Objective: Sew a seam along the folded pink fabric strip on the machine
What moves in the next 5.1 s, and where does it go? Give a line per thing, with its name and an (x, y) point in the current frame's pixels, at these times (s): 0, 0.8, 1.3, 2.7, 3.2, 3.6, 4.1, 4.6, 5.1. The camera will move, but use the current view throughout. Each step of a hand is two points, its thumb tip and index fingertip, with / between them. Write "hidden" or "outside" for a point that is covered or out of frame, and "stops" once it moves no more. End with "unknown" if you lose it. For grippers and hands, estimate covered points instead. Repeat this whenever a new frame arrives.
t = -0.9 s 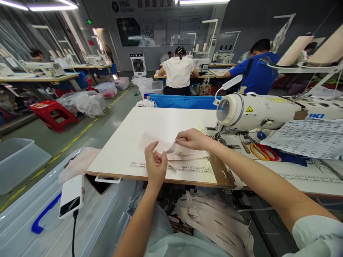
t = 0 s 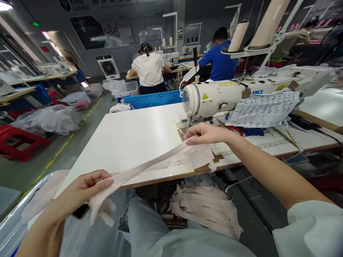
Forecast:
pale pink fabric strip: (150, 163) (199, 140) (249, 197) (201, 170) (184, 167) (182, 165) (180, 165) (175, 163) (166, 164)
small flat metal tool: hidden hidden hidden hidden hidden hidden hidden (201, 146) (174, 156)
left hand: (113, 178)/(110, 187) (141, 133)/(140, 134) unknown
right hand: (188, 144)/(189, 143) (267, 159)/(262, 158) (258, 154)/(246, 149) (259, 162)/(257, 167) (228, 131)/(229, 132) (228, 128)/(228, 128) (213, 126)/(212, 127) (201, 146)/(199, 148) (174, 158)/(173, 157)

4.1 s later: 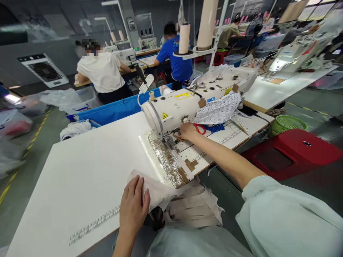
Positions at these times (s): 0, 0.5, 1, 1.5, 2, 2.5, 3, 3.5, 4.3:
pale pink fabric strip: (158, 192) (155, 191) (147, 195) (149, 202) (150, 202) (151, 202) (149, 202) (149, 202) (148, 194)
small flat metal tool: hidden (174, 164) (151, 181) (134, 175) (133, 175) (132, 176) (137, 173) (135, 176) (161, 190)
left hand: (147, 190)/(144, 178) (143, 191)/(142, 180) (139, 195)/(135, 183) stops
right hand: (183, 133)/(183, 132) (174, 166)/(173, 166) (152, 184)/(150, 183) (135, 177)/(135, 175) (134, 177)/(132, 174) (135, 179)/(134, 179) (138, 176)/(137, 171) (136, 177)/(135, 176) (161, 193)/(163, 193)

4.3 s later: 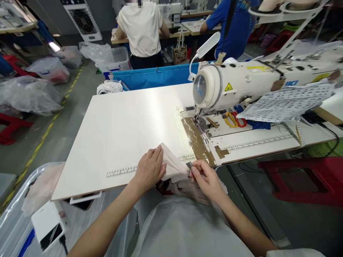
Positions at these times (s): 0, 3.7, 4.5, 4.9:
small flat metal tool: (190, 166) (183, 161) (169, 141) (167, 142)
right hand: (191, 168)/(189, 168) (186, 164)/(181, 158) (172, 144)/(169, 140) (170, 144)/(167, 141)

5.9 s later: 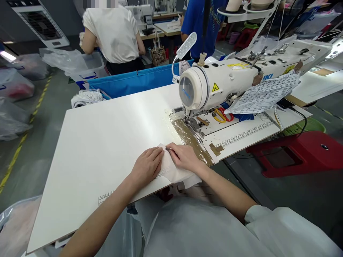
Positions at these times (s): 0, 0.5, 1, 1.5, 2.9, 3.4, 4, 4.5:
pale pink fabric strip: (171, 170) (171, 170) (173, 170) (174, 170) (183, 167) (181, 169) (181, 170) (175, 163)
small flat metal tool: (168, 148) (165, 148) (174, 153) (173, 152) (189, 159) (184, 156) stops
left hand: (161, 160)/(165, 153) (161, 161)/(165, 153) (163, 162)/(167, 155) (164, 163)/(169, 156) (175, 169)/(180, 161) (177, 168)/(182, 160) (176, 169)/(181, 161) (172, 162)/(175, 154)
right hand: (170, 151)/(167, 149) (168, 151)/(166, 150) (177, 155)/(174, 154) (175, 154)/(173, 153) (192, 162)/(189, 164) (186, 157)/(183, 158) stops

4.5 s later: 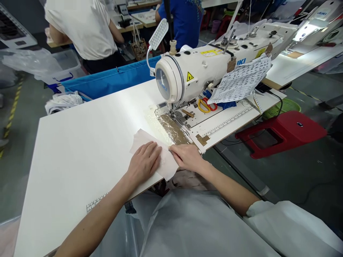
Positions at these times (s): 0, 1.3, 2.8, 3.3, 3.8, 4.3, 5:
pale pink fabric strip: (162, 158) (154, 145) (152, 144) (152, 145) (153, 143) (150, 141) (151, 141)
small flat metal tool: (170, 149) (175, 149) (175, 151) (174, 151) (182, 154) (170, 148) (183, 154)
left hand: (160, 158)/(162, 150) (164, 162)/(170, 155) (166, 165)/(172, 155) (164, 165)/(171, 155) (162, 163)/(169, 154) (164, 161)/(170, 152) (165, 161)/(171, 152)
right hand: (173, 152)/(172, 153) (178, 151)/(175, 151) (177, 152)/(174, 152) (177, 153)/(174, 153) (184, 156)/(183, 158) (174, 149)/(171, 149) (186, 156)/(184, 158)

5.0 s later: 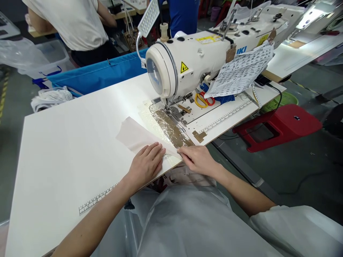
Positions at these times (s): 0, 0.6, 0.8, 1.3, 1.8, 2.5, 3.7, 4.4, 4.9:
pale pink fabric strip: (145, 139) (143, 139) (143, 139) (140, 138) (138, 135) (140, 135) (140, 135) (135, 136) (133, 136)
small flat metal tool: (179, 151) (172, 147) (171, 147) (177, 149) (166, 141) (170, 140) (173, 147) (172, 144) (166, 141)
right hand: (182, 153)/(180, 156) (175, 149)/(172, 149) (174, 149)/(171, 149) (181, 152)/(179, 154) (169, 142)/(166, 142) (173, 141)/(170, 143) (176, 149)/(173, 148) (176, 148)/(173, 148) (170, 143)/(167, 142)

